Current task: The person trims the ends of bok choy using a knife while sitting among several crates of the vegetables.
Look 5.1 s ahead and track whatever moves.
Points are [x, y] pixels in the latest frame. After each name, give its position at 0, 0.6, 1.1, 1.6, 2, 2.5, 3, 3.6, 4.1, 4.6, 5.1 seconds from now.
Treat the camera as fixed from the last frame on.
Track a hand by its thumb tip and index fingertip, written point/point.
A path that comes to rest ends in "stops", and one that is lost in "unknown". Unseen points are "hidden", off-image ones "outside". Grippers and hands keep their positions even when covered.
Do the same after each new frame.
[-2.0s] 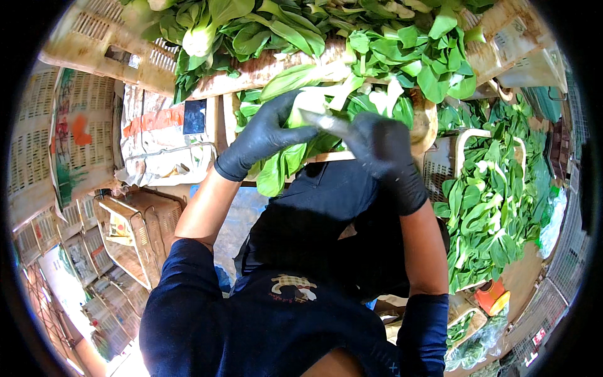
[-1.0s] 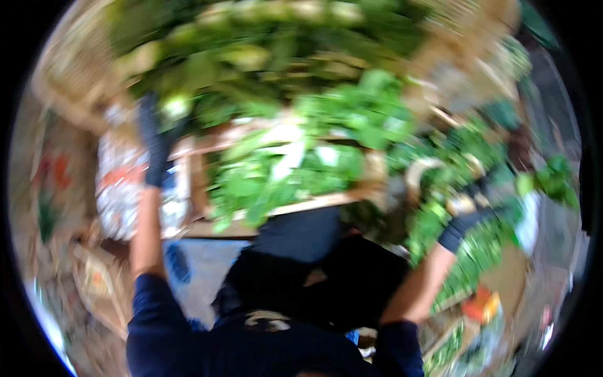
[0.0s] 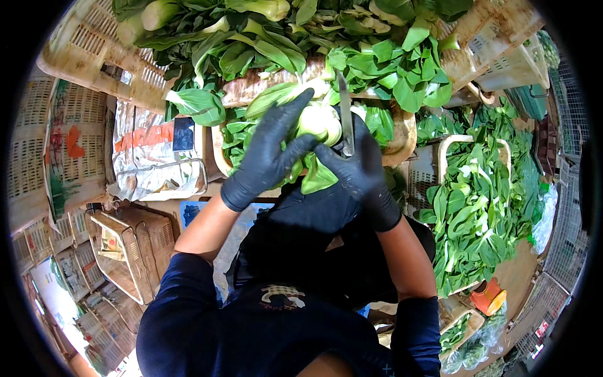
knife: [346, 118] [344, 101] [335, 141] [330, 116] [348, 123] [521, 235] [433, 123] [324, 133] [334, 130] [255, 106] [281, 113]
bok choy head: [318, 134] [298, 147] [298, 154] [307, 139] [330, 166] [565, 182] hidden hidden hidden hidden hidden
bok choy head: hidden hidden hidden hidden hidden [437, 72] [350, 86] [275, 145] [250, 159] [242, 155] [261, 143]
left hand: [320, 150]/[308, 97] [286, 135]/[297, 118] [298, 161]/[295, 123] [308, 142]/[306, 112] [297, 134]/[301, 125] [436, 78]/[421, 23] [322, 94]/[331, 59] [291, 152]/[288, 114] [264, 166]/[259, 123] [238, 126]/[255, 114] [240, 113]/[259, 98]
right hand: [314, 151]/[327, 115] [334, 120]/[348, 113] [331, 146]/[339, 146] [306, 149]/[314, 112] [340, 164]/[334, 137] [539, 227]/[535, 207] [417, 120]/[413, 104] [319, 148]/[332, 144] [323, 131]/[331, 134] [249, 133]/[249, 103] [261, 127]/[278, 101]

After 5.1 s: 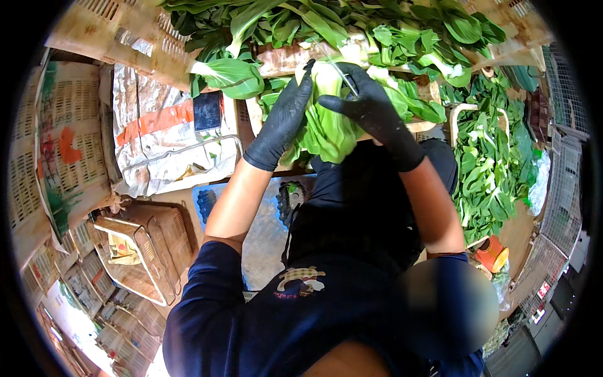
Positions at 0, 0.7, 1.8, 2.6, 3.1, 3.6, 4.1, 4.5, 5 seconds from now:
knife: [347, 82] [524, 146] [402, 119] [392, 85] [365, 69] [361, 49] [482, 118] [520, 159] [386, 67]
bok choy head: [326, 111] [549, 161] hidden hidden hidden hidden hidden hidden hidden
bok choy head: hidden hidden [349, 118] [318, 107] [314, 103] [327, 102] [446, 126] [547, 172] hidden
left hand: [309, 80]/[314, 67] [360, 118]/[353, 92] [338, 130]/[332, 80] [337, 129]/[310, 77] [321, 99]/[291, 53] [319, 80]/[309, 62] [319, 97]/[317, 67] [353, 119]/[346, 93] [331, 70]/[329, 57]
right hand: [329, 95]/[337, 71] [529, 117]/[538, 111] [409, 134]/[418, 128] [376, 101]/[382, 97] [342, 87]/[348, 55] [343, 79]/[351, 58] [474, 112]/[459, 99] [530, 138]/[531, 124] [388, 83]/[396, 63]

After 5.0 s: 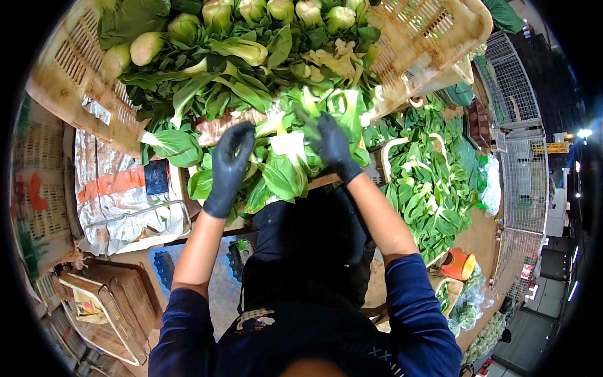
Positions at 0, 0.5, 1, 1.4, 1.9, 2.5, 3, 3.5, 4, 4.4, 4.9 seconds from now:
knife: [309, 124] [354, 156] [352, 78] [341, 109] [331, 145] [268, 175] [292, 155] [296, 133] [322, 130] [364, 137] [401, 145]
bok choy head: hidden hidden [276, 145] [280, 140] [224, 178] [247, 187] [252, 172] [304, 176] [331, 169] [414, 170] hidden
pile of loose bok choy leaves: [330, 111] [336, 123] [316, 128] [315, 130] [289, 138] [276, 132] [276, 132] [276, 132] [276, 132] [276, 132] [307, 147]
left hand: [254, 140]/[252, 127] [337, 109]/[345, 93] [252, 171]/[261, 153] [285, 158]/[270, 132] [222, 167]/[230, 147] [259, 188]/[245, 158] [266, 178]/[246, 141] [269, 153]/[273, 138] [279, 150]/[281, 148] [264, 183]/[257, 157] [318, 109]/[314, 84]
right hand: [312, 139]/[318, 119] [350, 166]/[354, 146] [350, 91]/[349, 70] [337, 126]/[335, 102] [334, 161]/[327, 138] [278, 182]/[286, 174] [272, 170]/[274, 150] [291, 162]/[282, 148] [327, 144]/[310, 146] [427, 159]/[417, 150] [402, 135]/[402, 123]

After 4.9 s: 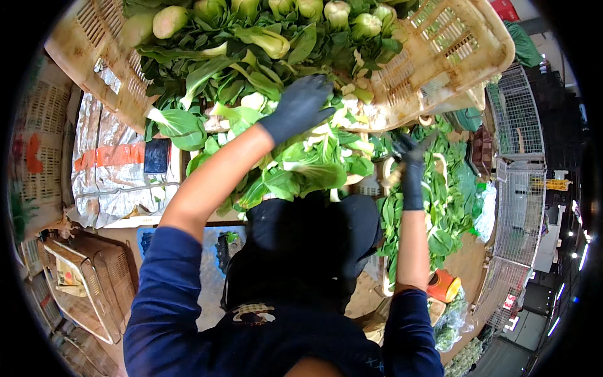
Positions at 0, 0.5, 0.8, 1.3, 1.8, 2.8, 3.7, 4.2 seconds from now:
knife: [403, 156] [352, 89] [345, 117] [297, 163] [313, 165] [345, 169] [337, 157] [333, 161]
pile of loose bok choy leaves: [311, 146] [322, 138] [305, 141] [289, 142] [279, 156] [290, 152] [295, 175] [309, 185]
left hand: [325, 109]/[324, 83] [314, 129]/[316, 112] [279, 150]/[282, 120] [261, 186]/[275, 150] [263, 171]/[263, 152] [271, 178]/[270, 145] [250, 171]/[250, 145] [224, 203]/[213, 192]
right hand: [405, 146]/[406, 134] [355, 106]/[351, 89] [345, 133]/[337, 112] [313, 169]/[302, 156] [303, 155]/[299, 144] [344, 177]/[338, 162] [341, 164]/[332, 154] [336, 166]/[328, 156]

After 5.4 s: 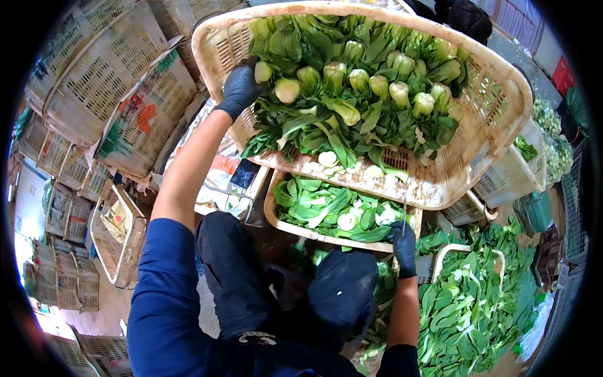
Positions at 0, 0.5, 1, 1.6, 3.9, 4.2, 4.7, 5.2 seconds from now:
knife: [404, 219] [402, 228] [351, 229] [340, 236] [448, 306] [335, 305] [325, 223] [363, 205]
bok choy head: [286, 90] [298, 159] [331, 228] [327, 237] hidden hidden hidden hidden
bok choy head: [262, 72] [272, 126] [288, 201] [288, 201] [289, 194] [299, 203] [311, 223] [327, 212]
left hand: [265, 79]/[256, 57] [277, 147]/[286, 130] [332, 242]/[326, 207] [327, 253]/[320, 218] [286, 205]/[287, 186] [302, 212]/[302, 177] [316, 234]/[311, 200] [331, 219]/[325, 181]
right hand: [397, 229]/[392, 228] [386, 231]/[387, 221] [330, 240]/[339, 226] [355, 240]/[362, 238] [462, 298]/[457, 288] [327, 308]/[335, 300] [335, 229]/[343, 229] [341, 215]/[351, 192]

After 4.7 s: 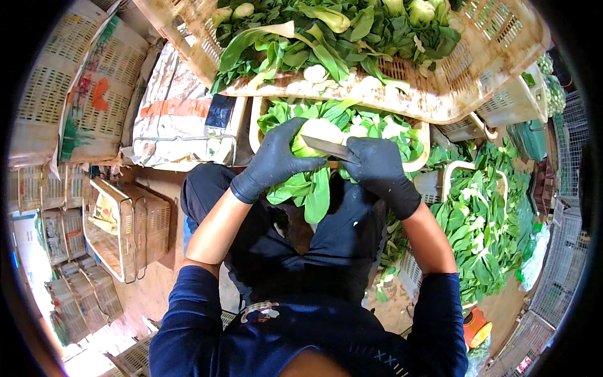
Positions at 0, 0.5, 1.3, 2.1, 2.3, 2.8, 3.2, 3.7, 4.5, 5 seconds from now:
knife: [330, 148] [374, 121] [473, 221] [461, 234] [452, 220] [440, 205] [432, 207] [343, 118] [392, 91] [373, 90]
bok choy head: [314, 151] [331, 135] [469, 193] hidden hidden hidden hidden hidden hidden hidden
bok choy head: hidden hidden hidden hidden [271, 86] [271, 86] [280, 93] [332, 120] [366, 113] [356, 114]
left hand: [323, 163]/[309, 123] [338, 142]/[322, 98] [310, 120]/[301, 100] [281, 93]/[282, 78] [285, 121]/[282, 106] [255, 78]/[246, 87] [292, 102]/[278, 85] [329, 134]/[322, 98] [346, 118]/[328, 80] [349, 121]/[340, 94]
right hand: [343, 153]/[352, 152] [350, 136]/[355, 106] [488, 195]/[480, 183] [471, 224]/[467, 214] [455, 210]/[455, 199] [439, 199]/[431, 196] [424, 202]/[419, 204] [356, 130]/[364, 126] [361, 111]/[377, 104] [358, 118]/[362, 92]

